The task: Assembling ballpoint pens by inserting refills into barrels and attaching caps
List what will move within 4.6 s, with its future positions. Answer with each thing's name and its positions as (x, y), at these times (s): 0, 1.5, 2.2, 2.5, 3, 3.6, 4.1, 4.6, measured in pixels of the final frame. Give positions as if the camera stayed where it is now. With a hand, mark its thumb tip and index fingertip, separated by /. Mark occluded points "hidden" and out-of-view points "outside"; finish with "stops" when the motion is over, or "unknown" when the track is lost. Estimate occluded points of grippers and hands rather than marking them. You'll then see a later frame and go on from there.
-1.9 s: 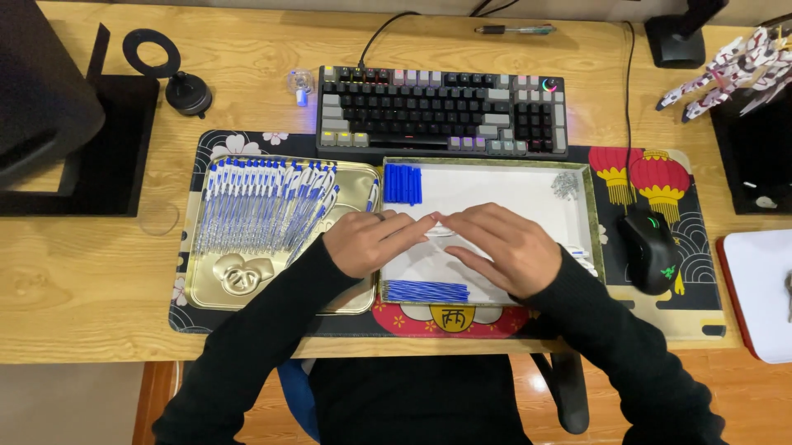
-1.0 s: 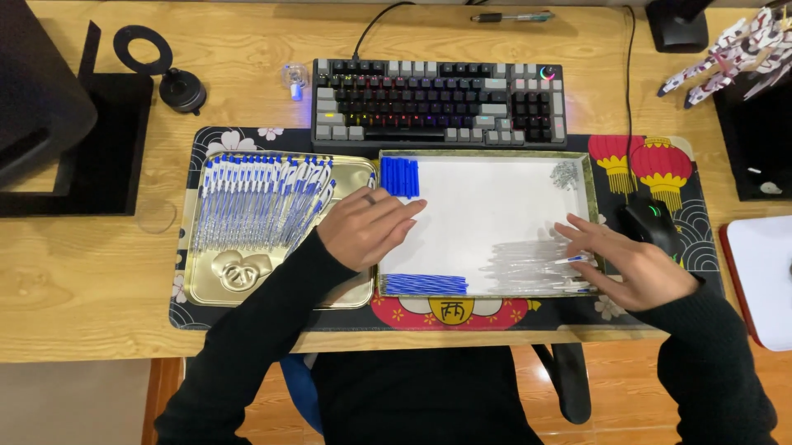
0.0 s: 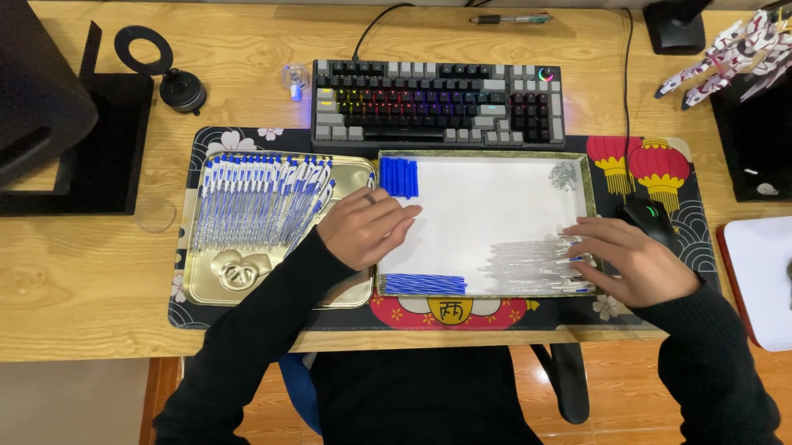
clear ballpoint pen with white clip: (309, 219) (355, 211) (378, 199) (383, 194) (394, 195) (395, 193) (399, 211) (389, 207)
blue pen plunger: hidden (364, 180) (413, 169) (415, 167) (421, 165) (425, 168) (432, 178) (439, 189)
left hand: (408, 219)/(418, 209) (363, 206)/(345, 207) (394, 196)/(406, 174) (389, 195)/(408, 169) (391, 206)/(411, 164) (389, 208)/(413, 165) (398, 213)/(427, 188) (392, 206)/(417, 193)
right hand: (575, 271)/(570, 257) (435, 208)/(429, 208) (405, 231)/(400, 231) (396, 241)/(391, 238) (392, 240)/(397, 238) (404, 240)/(404, 258) (434, 189)/(444, 229) (454, 173)/(454, 209)

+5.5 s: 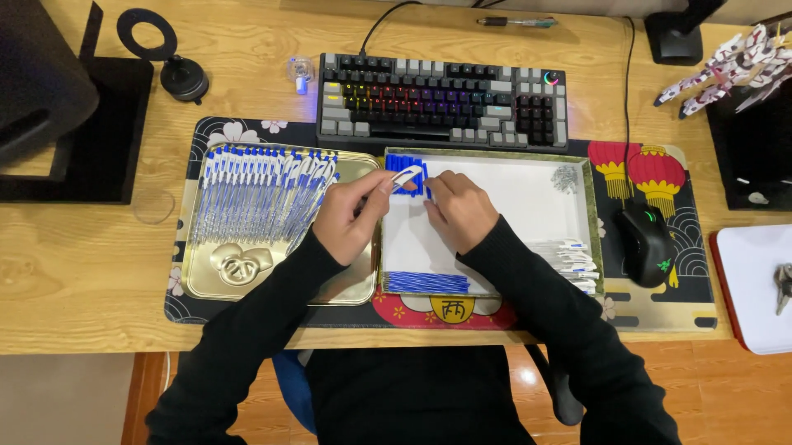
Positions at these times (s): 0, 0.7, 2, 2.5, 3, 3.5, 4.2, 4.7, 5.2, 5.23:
clear ballpoint pen with white clip: (381, 192) (386, 193) (387, 192) (388, 194) (393, 196) (395, 204) (382, 178) (388, 190) stops
thin blue ink refill: hidden hidden hidden hidden hidden hidden (470, 244) (469, 244) (413, 251) (410, 255)
left hand: (386, 182)/(410, 191) (392, 186)/(412, 190) (394, 186)/(410, 188) (392, 186)/(411, 190) (402, 196)/(419, 190) (400, 199)/(415, 208) (384, 181)/(406, 178) (393, 191)/(414, 189) stops
right hand: (429, 200)/(427, 183) (418, 199)/(422, 184) (410, 193)/(421, 185) (416, 198)/(423, 192) (429, 200)/(431, 183) (430, 226)/(423, 207) (453, 213)/(449, 205) (472, 241)/(477, 237) (418, 250)/(424, 249) (415, 252)/(422, 251)

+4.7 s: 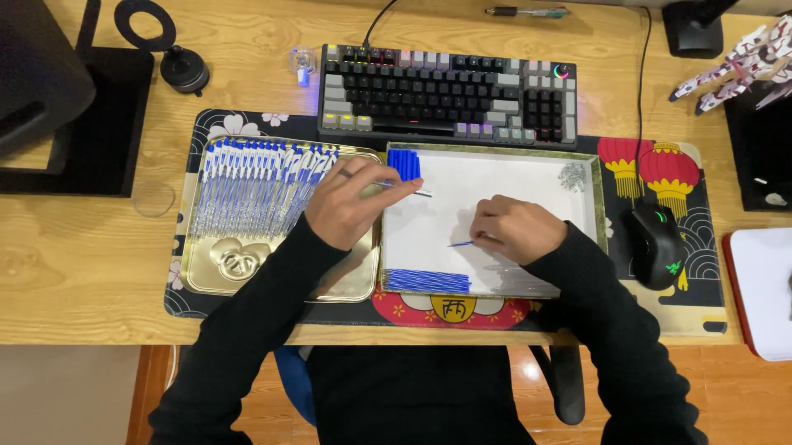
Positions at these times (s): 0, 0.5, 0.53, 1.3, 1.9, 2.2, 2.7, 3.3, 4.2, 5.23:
clear ballpoint pen with white clip: (389, 187) (386, 185) (388, 186) (387, 188) (391, 188) (397, 195) (409, 217) (536, 243) (543, 244) (543, 244)
thin blue ink refill: (471, 242) (414, 249) (411, 253) (428, 266) (428, 266) (428, 266) (428, 266) (428, 266) (428, 266) (431, 276)
left hand: (393, 188)/(414, 187) (388, 188)/(409, 185) (388, 188)/(410, 185) (391, 192)/(411, 188) (396, 194)/(415, 189) (402, 201)/(424, 194) (417, 221)/(428, 199) (405, 205)/(428, 183) (422, 237)/(434, 226) (432, 277)/(427, 275)
right hand: (474, 239)/(480, 235) (418, 248)/(426, 247) (416, 250)/(423, 249) (476, 222)/(469, 205) (566, 174)/(569, 168) (549, 182)/(550, 171) (440, 225)/(432, 219) (575, 248)/(558, 221) (590, 269)/(580, 254) (583, 261)/(576, 248)

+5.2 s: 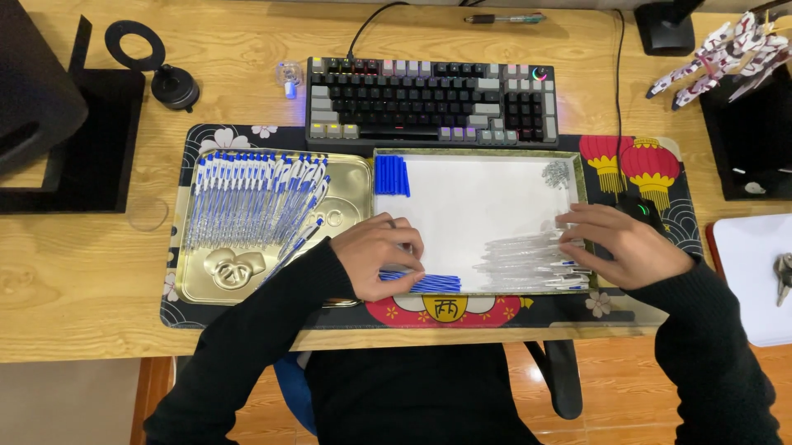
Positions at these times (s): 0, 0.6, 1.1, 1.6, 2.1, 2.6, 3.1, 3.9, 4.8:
clear ballpoint pen with white clip: hidden hidden (308, 195) (346, 199) (382, 212) (379, 182) (381, 183) (383, 186) (388, 183)
left hand: (420, 277)/(416, 275) (337, 170)/(335, 172) (318, 181)/(305, 179) (364, 180)/(374, 172) (388, 192)/(411, 178) (385, 185)/(394, 159) (386, 184)/(395, 161) (389, 189)/(400, 166) (389, 188)/(401, 168)
right hand: (568, 256)/(561, 244) (442, 229)/(433, 223) (409, 203)/(413, 209) (402, 208)/(396, 204) (395, 218)/(393, 206) (413, 192)/(403, 194) (388, 228)/(399, 241) (407, 203)/(416, 234) (484, 163)/(504, 142)

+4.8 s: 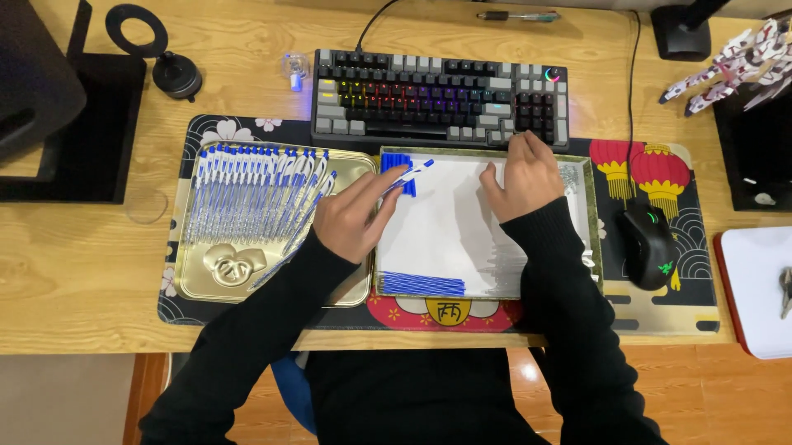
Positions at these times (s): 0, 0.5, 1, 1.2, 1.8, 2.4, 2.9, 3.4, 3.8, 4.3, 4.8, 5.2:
clear ballpoint pen with white clip: (396, 184) (399, 189) (399, 192) (399, 191) (403, 198) stops
blue pen plunger: (428, 163) (434, 170) (433, 174) (434, 174) (437, 183) stops
left hand: (397, 189)/(411, 169) (401, 195)/(414, 176) (402, 199)/(412, 179) (404, 199)/(414, 179) (408, 206)/(415, 185) (407, 203)/(413, 181) (408, 206)/(418, 185) stops
right hand: (492, 165)/(513, 144) (481, 165)/(498, 137) (486, 164)/(496, 141) (487, 164)/(497, 139) (661, 255)/(690, 219) (635, 247)/(648, 214) (666, 242)/(677, 205) (505, 173)/(516, 139) stops

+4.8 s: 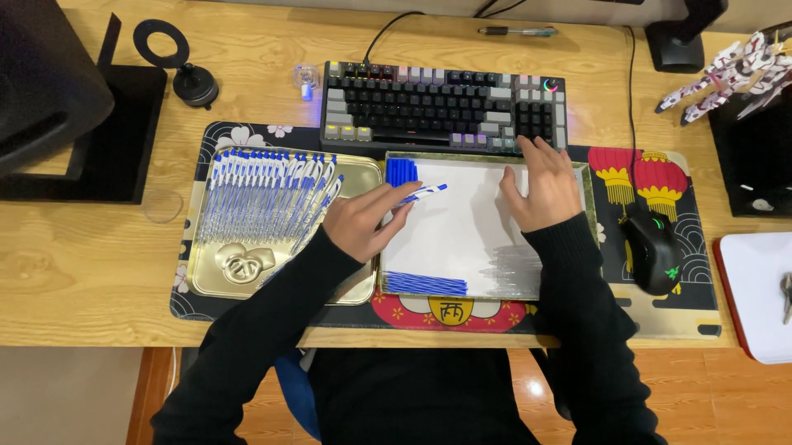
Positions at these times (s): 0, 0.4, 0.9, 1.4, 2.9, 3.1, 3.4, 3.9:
clear ballpoint pen with white clip: (406, 200) (405, 199) (408, 205) (398, 205) (392, 196) (390, 192) (389, 196) (378, 183)
blue pen plunger: (442, 187) (440, 185) (445, 201) (448, 208) (421, 181) stops
thin blue ink refill: hidden hidden hidden hidden hidden hidden (425, 205) (447, 193)
left hand: (410, 207)/(423, 189) (408, 205)/(423, 187) (405, 209)/(426, 202) (395, 204)/(413, 200) (396, 199)/(409, 189) (391, 197)/(405, 187) (388, 194)/(404, 201) (373, 182)/(391, 182)
right hand: (510, 170)/(521, 141) (505, 173)/(518, 144) (448, 217)/(437, 195) (457, 211)/(449, 203) (429, 211)/(425, 200) (433, 203)/(430, 188) (430, 215)/(422, 197) (461, 201)/(450, 195)

